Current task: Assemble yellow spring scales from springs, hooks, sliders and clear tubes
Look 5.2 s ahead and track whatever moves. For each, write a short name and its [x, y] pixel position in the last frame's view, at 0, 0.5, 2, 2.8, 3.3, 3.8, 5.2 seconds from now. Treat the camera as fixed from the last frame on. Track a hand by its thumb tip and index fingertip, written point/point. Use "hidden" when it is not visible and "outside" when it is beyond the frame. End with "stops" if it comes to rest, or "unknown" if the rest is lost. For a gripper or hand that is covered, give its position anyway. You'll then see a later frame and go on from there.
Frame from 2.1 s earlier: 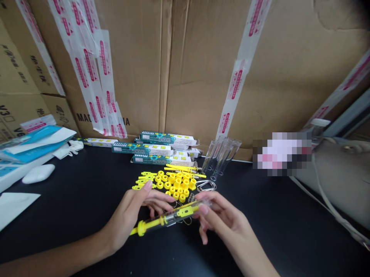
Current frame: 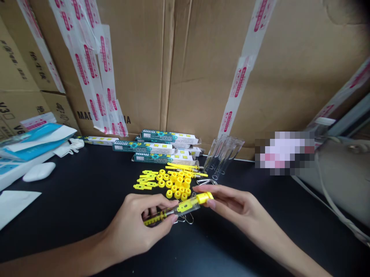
clear tube spring scale with yellow slider: [172, 211] [173, 212] [177, 205] [183, 193] [184, 191] [187, 183] [193, 183]
yellow plastic end cap: [205, 198] [200, 203] [211, 198] [217, 190] [217, 189] [220, 186] [226, 182]
left hand: [174, 216]/[177, 210] [174, 217]/[178, 211] [147, 168]/[160, 190] [152, 170]/[138, 195] [155, 170]/[141, 186] [154, 173]/[157, 180] [156, 178]/[156, 171]
right hand: [206, 201]/[196, 190] [202, 209]/[196, 195] [204, 201]/[200, 194] [211, 190]/[205, 184] [212, 188]/[207, 183] [216, 184]/[210, 178] [222, 178]/[215, 174]

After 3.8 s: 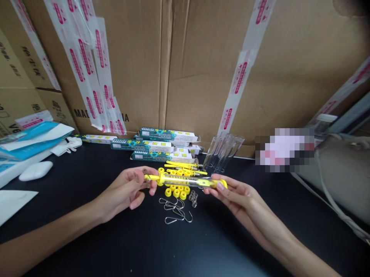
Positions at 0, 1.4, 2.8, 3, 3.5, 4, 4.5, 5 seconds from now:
clear tube spring scale with yellow slider: [186, 182] [191, 181] [191, 182] [191, 182] [191, 182] [192, 182] [194, 179] [193, 179]
yellow plastic end cap: [220, 185] [226, 181] [225, 181] [225, 182] [226, 181] stops
left hand: [151, 172]/[156, 179] [154, 177]/[154, 169] [153, 178]/[151, 179] [152, 176]/[149, 181] [151, 177]/[148, 181] [154, 178]/[153, 165] [155, 178]/[156, 156] [157, 181]/[155, 163]
right hand: [215, 182]/[209, 176] [221, 176]/[214, 173] [221, 177]/[214, 174] [221, 178]/[214, 174] [221, 177]/[215, 174] stops

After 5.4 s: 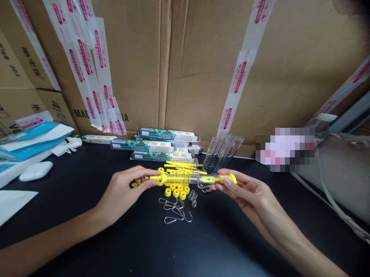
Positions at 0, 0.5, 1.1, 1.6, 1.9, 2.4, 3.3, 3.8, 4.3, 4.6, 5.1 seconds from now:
clear tube spring scale with yellow slider: [193, 179] [191, 183] [189, 185] [190, 183] [189, 184] [184, 191] [179, 189] [179, 185] [180, 186] [180, 186] [180, 190]
yellow plastic end cap: [228, 179] [226, 181] [227, 183] [228, 182] [227, 182] [222, 186] [216, 185] [217, 182] [217, 182] [217, 182] [215, 187]
left hand: [158, 181]/[160, 176] [154, 184]/[160, 180] [150, 183]/[161, 177] [151, 186]/[161, 175] [160, 192]/[159, 172] [163, 200]/[165, 187] [156, 194]/[158, 193] [153, 191]/[160, 192] [152, 193]/[162, 189] [152, 193]/[161, 189] [155, 196]/[163, 194]
right hand: [223, 177]/[217, 172] [219, 182]/[214, 170] [219, 185]/[215, 177] [221, 184]/[216, 175] [219, 183]/[215, 175] [215, 189]/[210, 180] [219, 180]/[205, 172] [221, 178]/[208, 170] [220, 179]/[208, 171] [220, 180]/[208, 172] [214, 189]/[206, 177]

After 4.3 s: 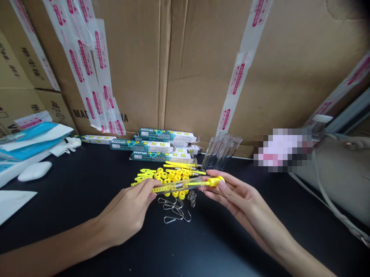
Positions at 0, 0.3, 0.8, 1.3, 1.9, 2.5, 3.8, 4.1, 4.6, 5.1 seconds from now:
clear tube spring scale with yellow slider: [179, 185] [179, 186] [179, 190] [175, 197] [172, 199] [170, 207] [164, 197] [157, 177] [163, 190] [164, 192]
yellow plastic end cap: [216, 182] [215, 182] [213, 186] [206, 196] [201, 195] [196, 203] [192, 191] [179, 166] [189, 182] [190, 186]
left hand: [151, 193]/[161, 189] [151, 193]/[161, 189] [154, 196]/[162, 193] [157, 190]/[152, 205] [163, 197]/[150, 208] [170, 220]/[172, 199] [163, 196]/[169, 194] [153, 181]/[159, 179] [160, 191]/[165, 186] [160, 193]/[167, 188]
right hand: [218, 179]/[206, 171] [219, 180]/[207, 172] [213, 188]/[204, 177] [205, 199]/[205, 193] [205, 193]/[196, 185] [198, 206]/[196, 195] [200, 207]/[201, 178] [200, 199]/[197, 189] [185, 195]/[188, 191] [186, 195]/[190, 193]

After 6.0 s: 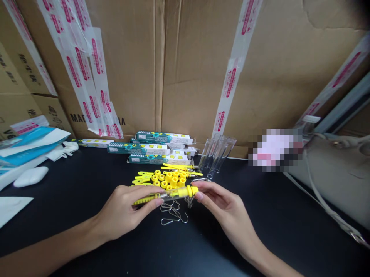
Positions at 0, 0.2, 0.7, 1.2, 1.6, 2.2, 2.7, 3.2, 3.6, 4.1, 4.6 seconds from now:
clear tube spring scale with yellow slider: [163, 196] [163, 198] [162, 195] [165, 206] [164, 201] [165, 203] [165, 201] [165, 202] [165, 200] [167, 199] [169, 201]
yellow plastic end cap: [187, 192] [186, 194] [187, 192] [190, 205] [189, 198] [190, 201] [190, 199] [190, 200] [189, 194] [188, 190] [193, 185]
small yellow adjusting nut: [195, 191] [195, 193] [195, 190] [199, 204] [198, 198] [200, 201] [199, 199] [199, 199] [197, 193] [197, 187] [199, 181]
left hand: [158, 200]/[165, 192] [159, 202]/[166, 194] [159, 200]/[166, 192] [161, 209]/[169, 200] [159, 205]/[167, 197] [160, 207]/[168, 199] [161, 206]/[168, 198] [161, 208]/[169, 198] [162, 205]/[168, 195] [161, 204]/[169, 190] [157, 217]/[172, 188]
right hand: [197, 193]/[192, 187] [196, 191]/[194, 196] [197, 194]/[194, 186] [200, 196]/[206, 218] [200, 198]/[201, 214] [200, 201]/[203, 213] [199, 199]/[198, 208] [199, 200]/[199, 205] [195, 198]/[193, 192] [193, 194]/[190, 183] [199, 185]/[192, 176]

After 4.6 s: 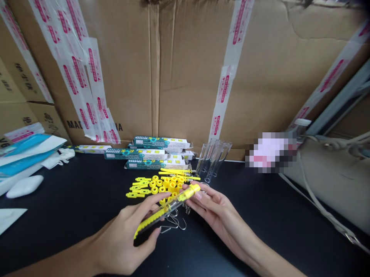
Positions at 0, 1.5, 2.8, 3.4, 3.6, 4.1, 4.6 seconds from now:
clear tube spring scale with yellow slider: [166, 209] [182, 207] stops
yellow plastic end cap: [190, 192] [200, 186] stops
small yellow adjusting nut: [197, 188] [206, 181] stops
left hand: [155, 226]/[169, 195] [137, 230]/[178, 216] [146, 223]/[178, 214] [148, 224]/[177, 213] [148, 224]/[177, 214] [150, 225]/[177, 213] [152, 225]/[179, 214]
right hand: [196, 192]/[190, 182] [207, 187]/[201, 171] [206, 183]/[199, 177] [207, 182]/[201, 175] [207, 183]/[207, 187] [207, 183]/[202, 180] [208, 182]/[201, 176]

